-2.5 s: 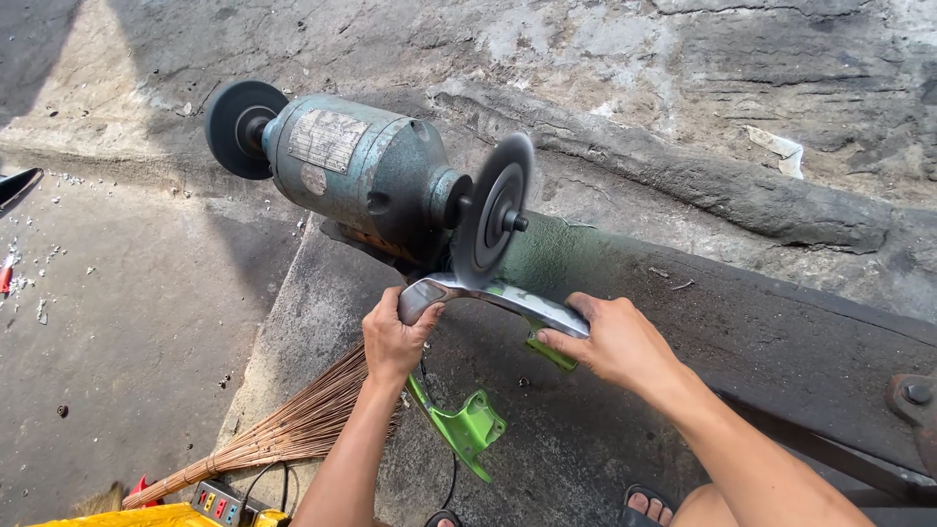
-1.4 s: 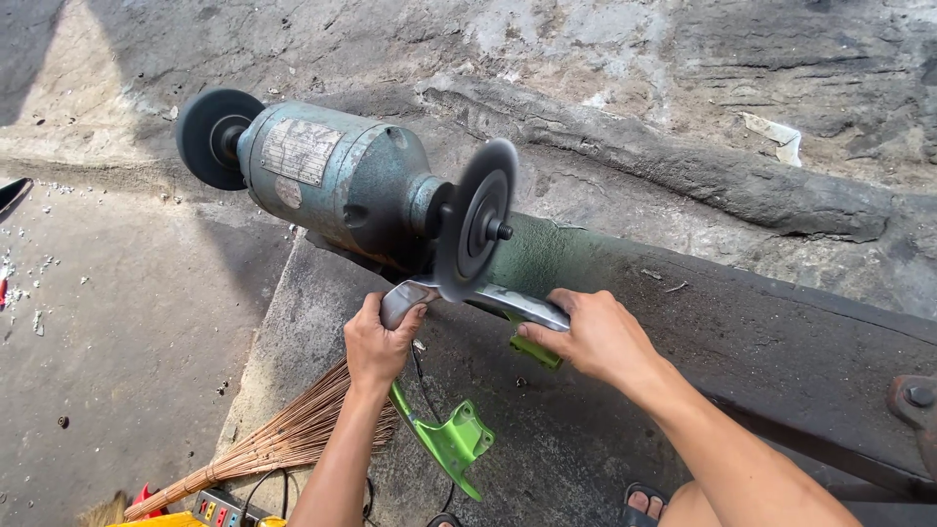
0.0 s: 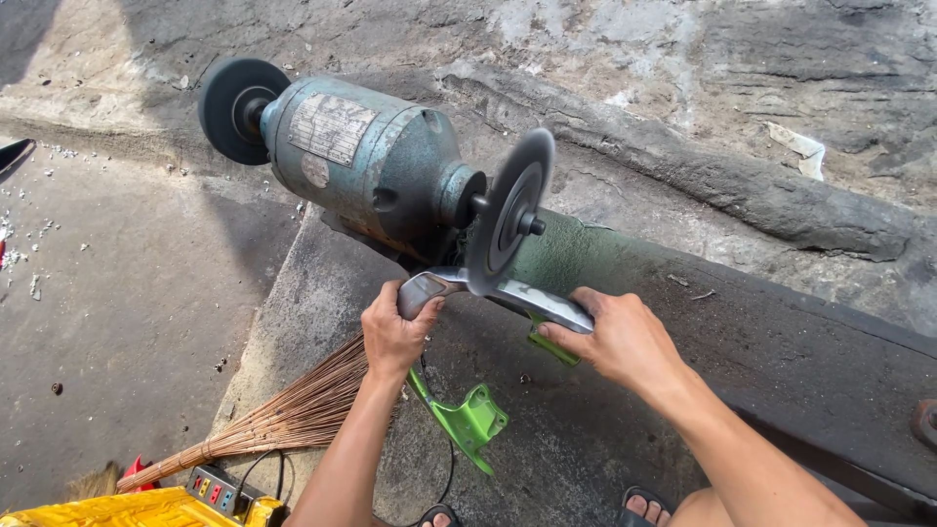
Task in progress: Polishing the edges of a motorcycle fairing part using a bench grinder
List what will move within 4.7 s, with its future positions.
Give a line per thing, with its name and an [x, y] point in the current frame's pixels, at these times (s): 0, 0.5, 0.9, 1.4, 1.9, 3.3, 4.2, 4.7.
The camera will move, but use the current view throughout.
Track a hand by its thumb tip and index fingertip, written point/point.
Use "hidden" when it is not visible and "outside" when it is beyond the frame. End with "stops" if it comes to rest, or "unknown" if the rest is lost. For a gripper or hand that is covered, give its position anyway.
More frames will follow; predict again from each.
green and silver curved motorcycle grab rail: [447, 280] [441, 278] [440, 277] [439, 278] [448, 279] [451, 292] [466, 292] [471, 306]
left hand: [445, 299]/[410, 290] [439, 300]/[404, 290] [439, 299]/[404, 289] [436, 298]/[402, 288] [447, 300]/[413, 290] [448, 309]/[405, 291] [464, 308]/[423, 290] [461, 326]/[430, 322]
right hand: [547, 334]/[569, 315] [539, 334]/[562, 317] [539, 333]/[562, 316] [535, 334]/[559, 312] [546, 334]/[570, 316] [546, 363]/[571, 344] [556, 370]/[590, 361] [562, 362]/[598, 341]

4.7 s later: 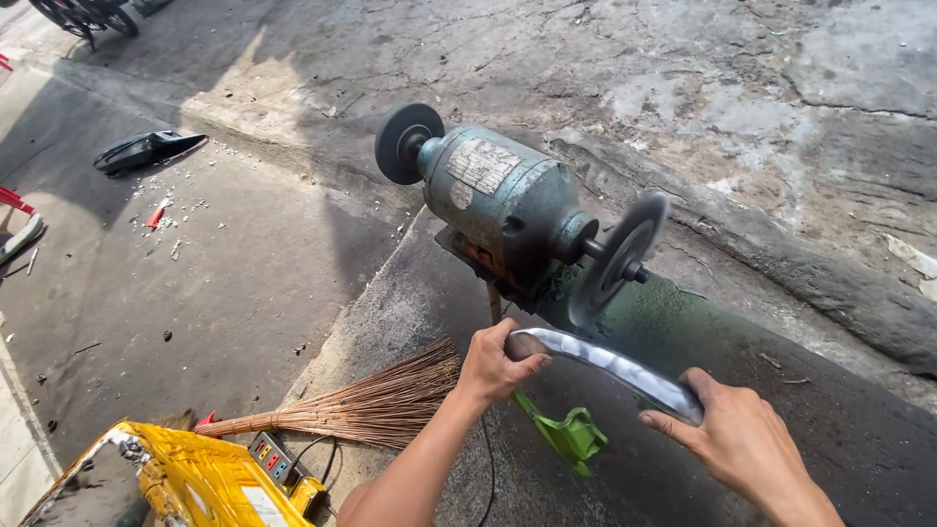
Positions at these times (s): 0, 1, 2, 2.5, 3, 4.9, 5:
green and silver curved motorcycle grab rail: [565, 346] [546, 368] [534, 331] [537, 319] [530, 320] [539, 322] [559, 326]
left hand: [553, 361]/[523, 351] [517, 398]/[513, 370] [476, 322]/[502, 311] [469, 297]/[489, 300] [476, 302]/[496, 304] [500, 329]/[514, 332] [516, 326]/[520, 338]
right hand: [646, 421]/[685, 411] [635, 441]/[666, 418] [673, 416]/[681, 372] [744, 340]/[721, 328] [755, 308]/[730, 329] [730, 322]/[731, 325] [775, 304]/[768, 304]

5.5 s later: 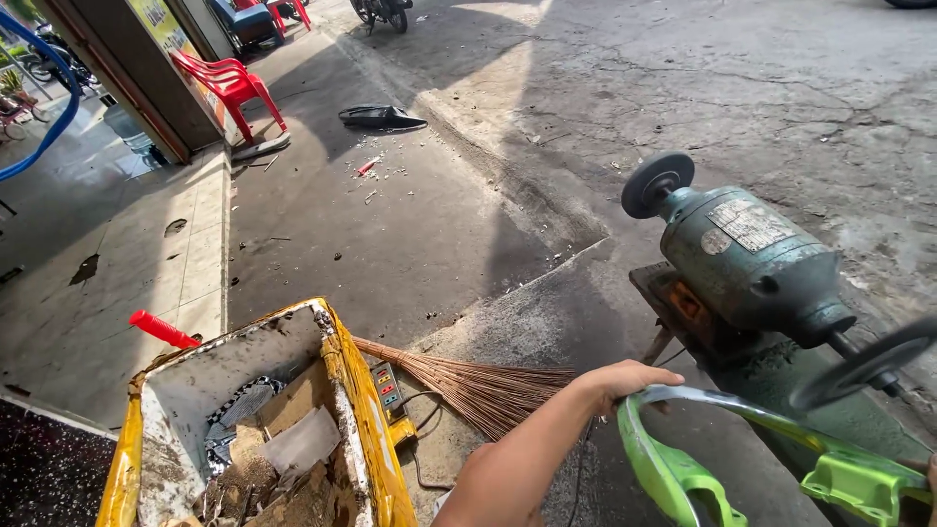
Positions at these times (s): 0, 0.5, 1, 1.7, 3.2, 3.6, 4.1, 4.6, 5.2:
green and silver curved motorcycle grab rail: [688, 395] [710, 382] [730, 381] [740, 375] [729, 372] [727, 368] [726, 369] [723, 368] [704, 363]
left hand: [681, 379]/[666, 388] [675, 365]/[678, 372] [684, 384]/[700, 361] [706, 384]/[727, 357] [690, 376]/[709, 350] [686, 372]/[706, 347] [685, 374]/[704, 347] [682, 373]/[700, 348] [662, 368]/[679, 342]

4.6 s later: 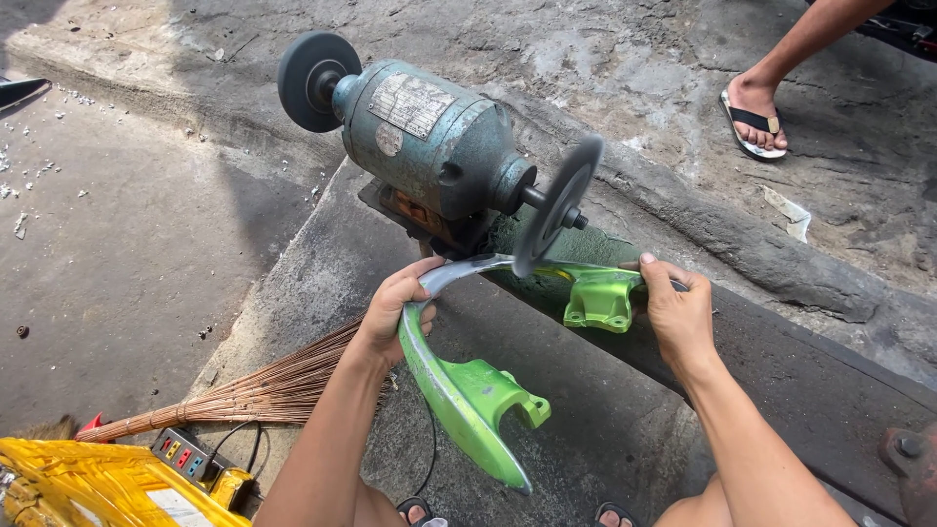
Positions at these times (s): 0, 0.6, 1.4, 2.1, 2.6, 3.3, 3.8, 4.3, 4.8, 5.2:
green and silver curved motorcycle grab rail: [460, 268] [442, 271] [435, 271] [452, 268] [449, 269] [447, 269] [444, 268] [457, 296] [452, 442] [435, 455]
left hand: [424, 295]/[439, 254] [404, 299]/[419, 257] [395, 302]/[413, 259] [416, 295]/[432, 255] [413, 295]/[431, 257] [410, 286]/[434, 255] [406, 287]/[430, 255] [423, 360]/[415, 327] [481, 470]/[491, 414] [463, 421]/[491, 410]
right hand: [639, 253]/[626, 263] [614, 252]/[603, 263] [610, 252]/[597, 266] [633, 252]/[618, 264] [633, 252]/[617, 264] [634, 249]/[620, 263] [633, 252]/[613, 267] [598, 288]/[579, 300] [583, 391]/[563, 379] [552, 374]/[542, 341]

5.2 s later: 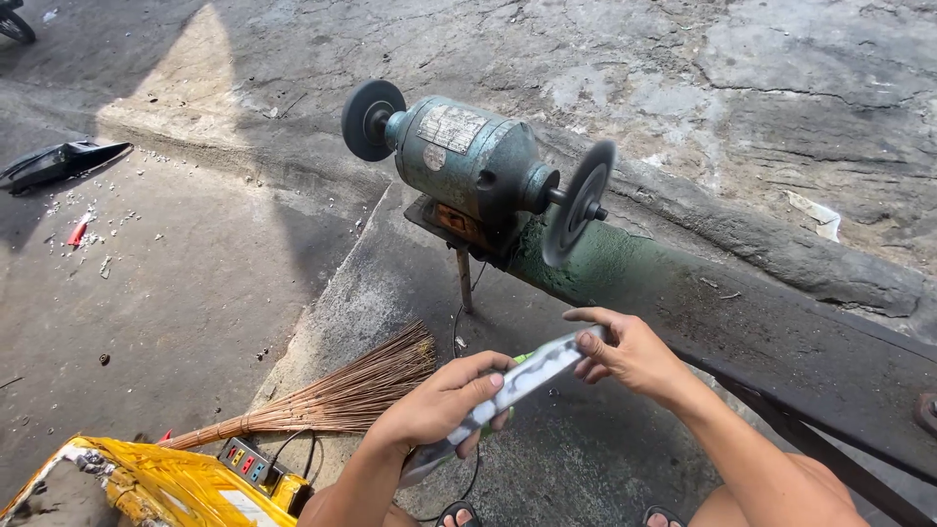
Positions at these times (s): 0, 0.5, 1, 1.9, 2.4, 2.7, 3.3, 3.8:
green and silver curved motorcycle grab rail: [476, 417] [454, 404] [464, 379] [482, 373] [472, 381] [472, 379] [449, 390] [453, 383]
left hand: [500, 379]/[523, 375] [466, 344]/[489, 334] [464, 333]/[495, 327] [484, 322]/[507, 311] [477, 330]/[511, 312] [480, 329]/[508, 339] [460, 336]/[500, 316] [463, 325]/[503, 308]
right hand: [575, 345]/[566, 326] [504, 429]/[514, 364] [500, 366]/[509, 321] [514, 309]/[524, 317] [520, 315]/[530, 322] [518, 316]/[531, 331] [515, 325]/[536, 331] [519, 323]/[541, 333]

